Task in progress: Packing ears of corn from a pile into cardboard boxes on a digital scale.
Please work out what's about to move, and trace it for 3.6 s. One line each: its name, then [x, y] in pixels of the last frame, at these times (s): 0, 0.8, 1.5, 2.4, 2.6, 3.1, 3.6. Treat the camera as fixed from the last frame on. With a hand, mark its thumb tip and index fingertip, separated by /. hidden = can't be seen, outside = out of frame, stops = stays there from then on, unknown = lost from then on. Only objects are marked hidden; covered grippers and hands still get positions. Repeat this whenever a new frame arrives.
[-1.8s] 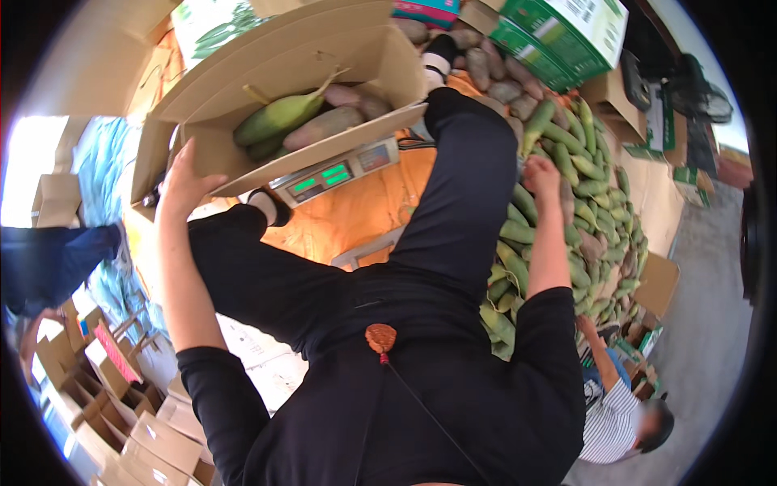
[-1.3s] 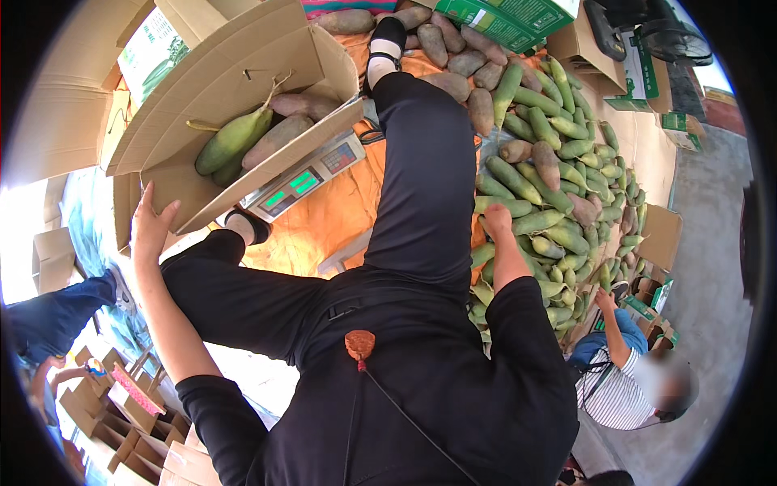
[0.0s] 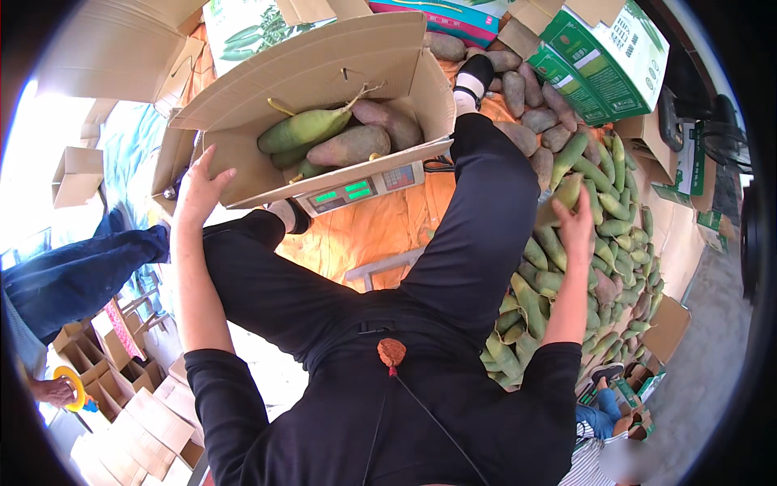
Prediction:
long curved green radish: [561, 198] [362, 106] stops
right hand: [557, 202]/[573, 180] [335, 117]/[319, 76] [515, 224]/[517, 219] [514, 254]/[521, 244] [518, 249]/[525, 229] [524, 245]/[524, 238] [569, 220]/[585, 207]

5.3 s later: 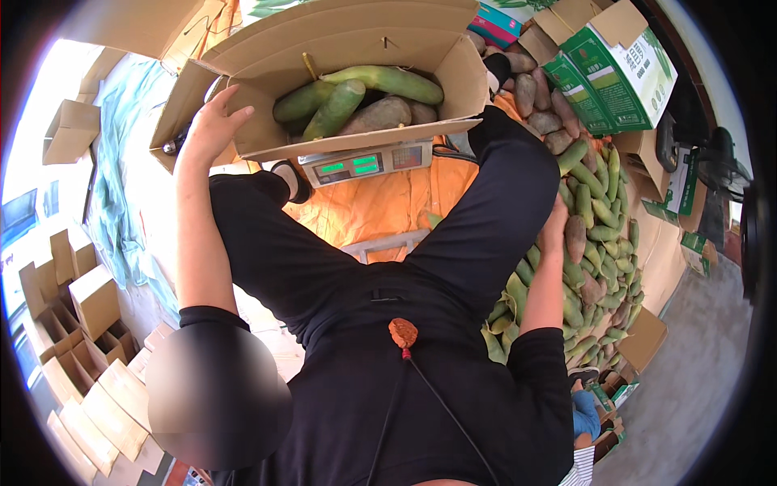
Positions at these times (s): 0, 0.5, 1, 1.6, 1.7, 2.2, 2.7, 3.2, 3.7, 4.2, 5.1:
green and white printed produce box: [352, 85] [343, 83] [339, 84] [350, 80] [348, 80] [348, 82] [335, 71] [151, 124] [160, 277] [257, 333] [233, 357]
left hand: [249, 110]/[235, 87] [237, 109]/[226, 87] [233, 107]/[221, 95] [252, 122]/[234, 129] [254, 126]/[236, 129] [256, 125]/[243, 125] [233, 114]/[229, 121] [106, 188]/[112, 192] [163, 350]/[167, 351] [250, 373]/[250, 376] [277, 248]/[268, 244]

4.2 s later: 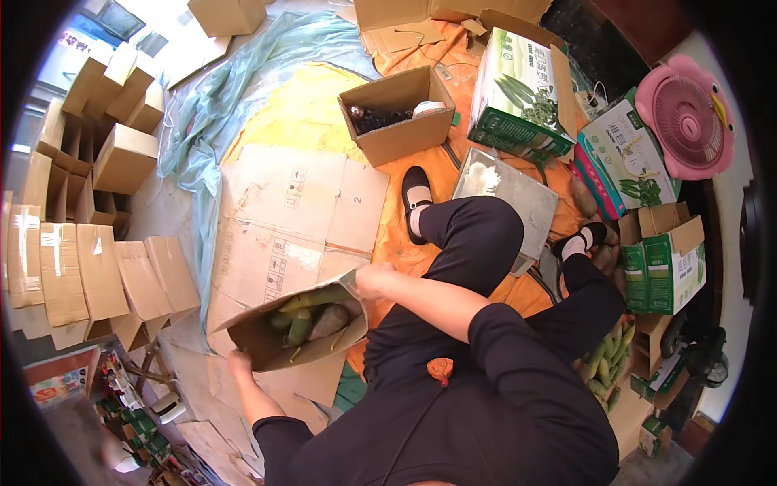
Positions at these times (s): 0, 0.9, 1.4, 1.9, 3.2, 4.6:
green and white printed produce box: [297, 322] [279, 332] stops
flattened cardboard sheet: [297, 237] [297, 237] [297, 237] [297, 237] [301, 224] [315, 202]
left hand: [244, 348]/[240, 351] [377, 266]/[368, 257] [356, 333]/[350, 317] [350, 330]/[349, 329] [370, 273]/[368, 275] [355, 128]/[354, 117]
right hand: [360, 291]/[365, 288] [568, 202]/[562, 201] [568, 230]/[562, 228] [556, 236]/[552, 236] [536, 258]/[533, 256] [531, 256]/[531, 250]

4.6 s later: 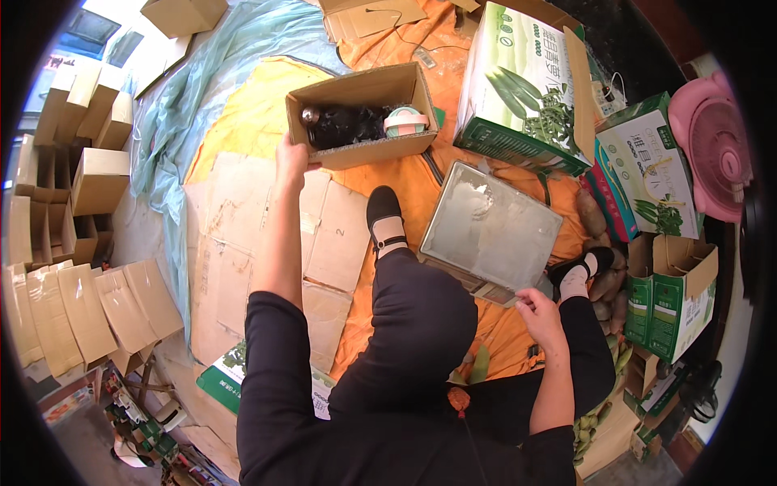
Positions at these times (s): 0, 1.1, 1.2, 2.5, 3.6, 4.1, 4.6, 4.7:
green and white printed produce box: [233, 377] [233, 377] [233, 377] [233, 377] [233, 377] [233, 377] [233, 377] [271, 411]
flattened cardboard sheet: [267, 243] [273, 260] [274, 261] [285, 268] [293, 274] [281, 272] [269, 276] [269, 276]
left hand: [305, 148]/[306, 131] [355, 336]/[351, 330] [355, 336]/[351, 330] [363, 350]/[360, 350] [358, 377]/[357, 376] [353, 358]/[353, 357] [253, 416]/[240, 419] [272, 418]/[273, 420]
right hand: [519, 305]/[521, 295] [507, 303]/[504, 295] [504, 303]/[501, 294] [367, 306]/[371, 300] [370, 282]/[378, 285] [387, 280]/[387, 284] [478, 246]/[473, 242] [504, 241]/[504, 231]

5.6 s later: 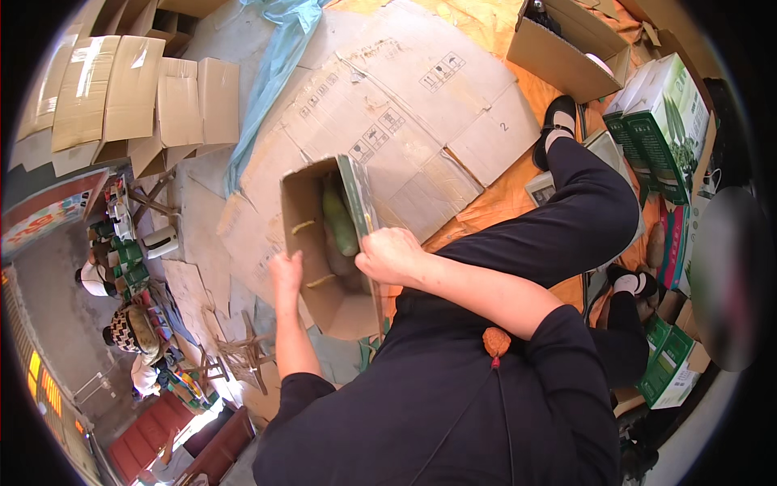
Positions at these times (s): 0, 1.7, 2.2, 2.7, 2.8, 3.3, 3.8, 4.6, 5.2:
green and white printed produce box: [333, 243] [314, 189] stops
flattened cardboard sheet: [391, 122] hidden hidden [397, 105] [405, 102] [399, 88] [414, 104] [418, 125] [422, 120]
right hand: [366, 257]/[377, 257] [603, 258]/[598, 252] [534, 206]/[530, 205] [488, 173]/[490, 172] [489, 173]/[493, 176] [484, 162]/[486, 165] [490, 194]/[491, 199] [500, 229]/[500, 233] [535, 230]/[532, 233]

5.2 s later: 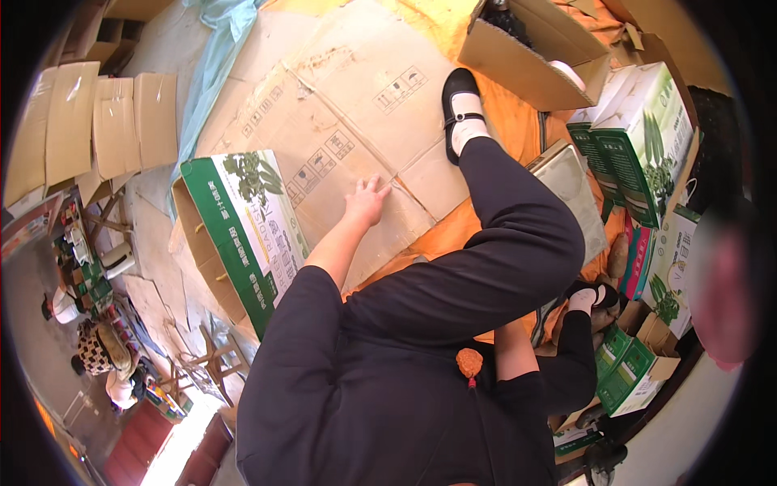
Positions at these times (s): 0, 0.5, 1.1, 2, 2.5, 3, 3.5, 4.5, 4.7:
green and white printed produce box: [240, 237] [240, 237] [240, 237] [246, 256] [237, 285] hidden hidden hidden hidden
green and white printed produce box: [639, 377] [639, 377] [639, 377] [639, 377] [639, 377] [639, 377] [642, 386] [634, 410] [626, 411]
left hand: [372, 206]/[389, 186] [384, 230]/[390, 210] [188, 227]/[155, 224] [236, 306]/[235, 306] [208, 267]/[198, 258] [488, 88]/[504, 64] [579, 227]/[586, 215] [579, 230]/[584, 218] unknown
right hand: [478, 250]/[475, 252] [503, 254]/[500, 248] [525, 248]/[521, 242] [536, 251]/[534, 246] [539, 243]/[536, 237] [622, 295]/[623, 290] [650, 352]/[656, 349] [618, 435]/[622, 435] [623, 450]/[623, 454]

